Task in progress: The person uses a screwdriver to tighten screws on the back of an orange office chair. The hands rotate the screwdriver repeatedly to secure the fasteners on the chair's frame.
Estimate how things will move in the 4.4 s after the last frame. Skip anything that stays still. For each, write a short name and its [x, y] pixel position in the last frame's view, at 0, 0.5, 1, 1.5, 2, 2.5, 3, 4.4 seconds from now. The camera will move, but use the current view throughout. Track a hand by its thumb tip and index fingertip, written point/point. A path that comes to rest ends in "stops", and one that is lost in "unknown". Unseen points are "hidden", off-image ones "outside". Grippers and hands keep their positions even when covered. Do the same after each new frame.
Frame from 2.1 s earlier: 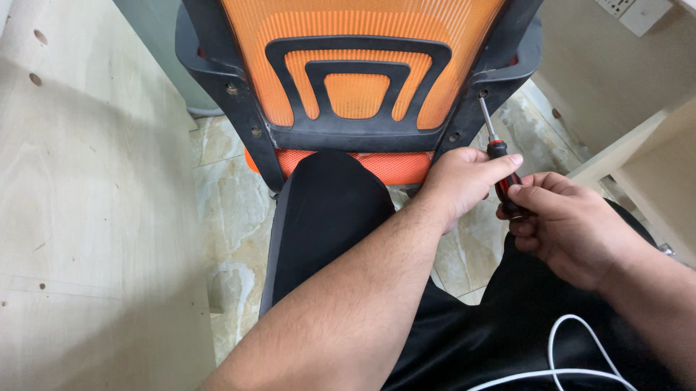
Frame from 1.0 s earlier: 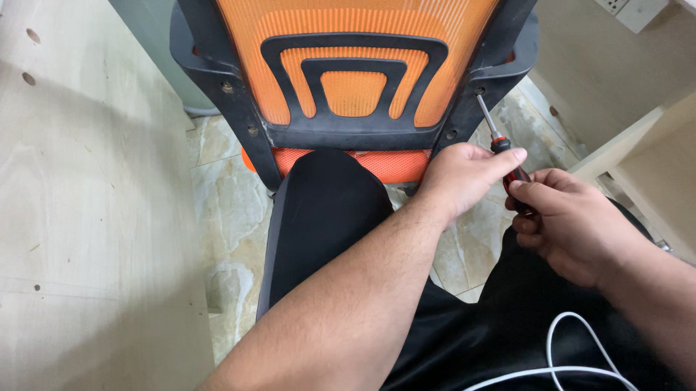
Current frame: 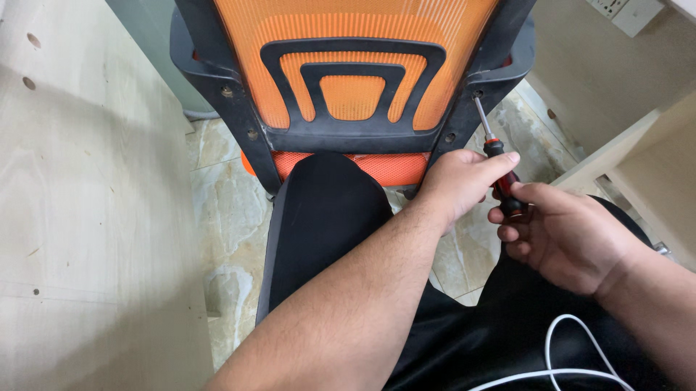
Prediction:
left hand: [514, 161]/[501, 179] [514, 158]/[498, 171] [517, 159]/[500, 169] [516, 157]/[502, 170] [516, 155]/[502, 169] [518, 157]/[503, 173] [514, 155]/[501, 171] [418, 151]/[407, 150]
right hand: [520, 188]/[504, 198] [520, 184]/[512, 189] [520, 179]/[513, 184] [512, 175]/[508, 180] [513, 176]/[506, 184] [515, 181]/[505, 187] [516, 183]/[509, 189] [510, 167]/[507, 176]

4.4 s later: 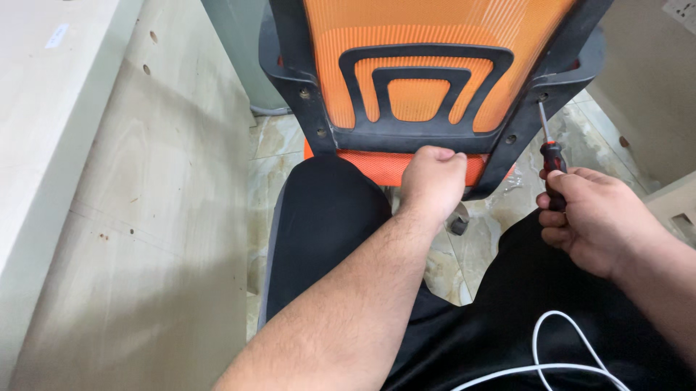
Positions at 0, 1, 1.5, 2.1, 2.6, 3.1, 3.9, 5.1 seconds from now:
red and black screwdriver: [552, 157] [421, 173] [413, 173] [425, 177] [418, 184] [412, 185] [420, 185] [418, 188]
orange office chair: [419, 91] [398, 88] [379, 95] [360, 95] stops
left hand: [463, 155]/[451, 154] [347, 149]/[329, 162] [369, 156]/[345, 165] [400, 155]/[413, 163] [405, 161]/[411, 177] [402, 159]/[408, 174] [412, 164]/[412, 178] [410, 166]/[412, 178]
right hand: [552, 175]/[549, 184] [444, 192]/[444, 207] [429, 197]/[424, 198] [460, 185]/[450, 199] [443, 192]/[432, 203] [439, 194]/[425, 204] [435, 212]/[440, 211] [444, 204]/[438, 217]

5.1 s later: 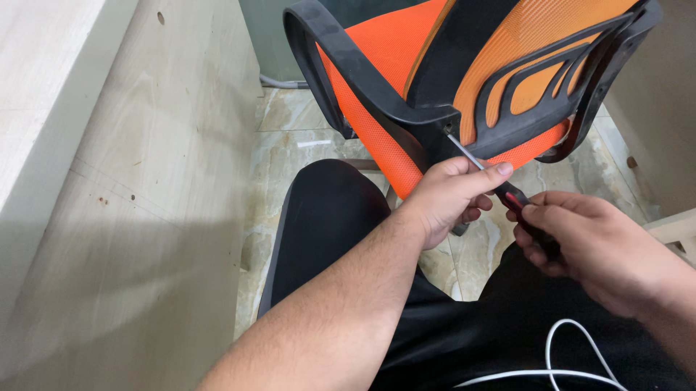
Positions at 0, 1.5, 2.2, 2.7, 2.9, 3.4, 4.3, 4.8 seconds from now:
right hand: [533, 211]/[518, 223] [535, 199]/[516, 216] [538, 208]/[520, 224] [538, 206]/[522, 225] [537, 208]/[523, 224] [542, 199]/[519, 218] [539, 209]/[524, 222] [533, 219]/[523, 232]

